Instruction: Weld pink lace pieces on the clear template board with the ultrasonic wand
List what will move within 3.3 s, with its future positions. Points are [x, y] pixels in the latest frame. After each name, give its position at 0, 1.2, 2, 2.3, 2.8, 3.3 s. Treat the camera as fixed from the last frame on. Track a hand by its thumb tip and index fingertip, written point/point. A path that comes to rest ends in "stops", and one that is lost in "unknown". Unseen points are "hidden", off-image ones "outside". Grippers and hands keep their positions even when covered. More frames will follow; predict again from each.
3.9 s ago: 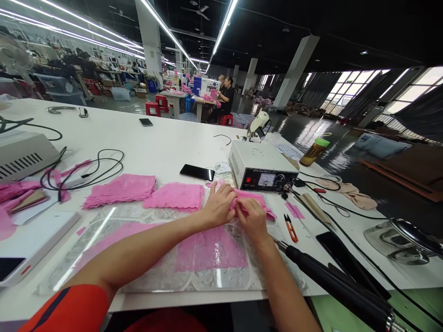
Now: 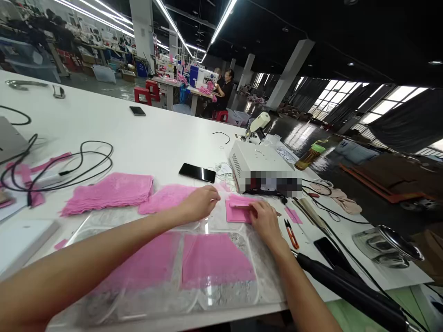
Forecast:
pink mesh fabric piece: hidden hidden [247, 195] [242, 185] [225, 166] [235, 190]
brown cardboard strip: [248, 207] [246, 214] [247, 206] [240, 201] [220, 182] [206, 181]
left hand: [214, 200]/[220, 204] [243, 207]/[239, 201] [249, 190]/[245, 187] [249, 173]/[245, 172] [239, 161]/[233, 155] [243, 185]/[239, 178]
right hand: [253, 210]/[248, 206] [249, 214]/[244, 214] [252, 208]/[245, 208] [246, 207]/[238, 208] [244, 180]/[234, 174] [245, 195]/[241, 194]

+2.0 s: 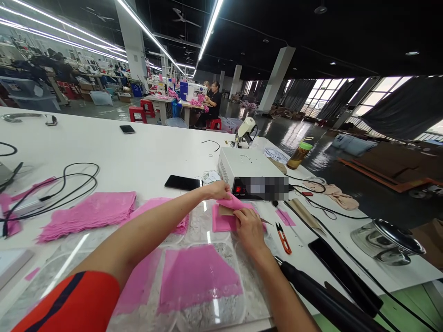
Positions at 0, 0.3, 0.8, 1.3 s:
pink mesh fabric piece: [233, 202] [225, 193] [200, 177] [214, 200]
brown cardboard strip: [237, 213] [227, 209] [202, 192] [191, 193]
left hand: [234, 197]/[231, 195] [230, 180]/[228, 179] [212, 170]/[207, 165] [218, 193]/[215, 187]
right hand: [238, 216]/[232, 216] [230, 215]/[223, 217] [223, 188]/[214, 183] [226, 204]/[223, 202]

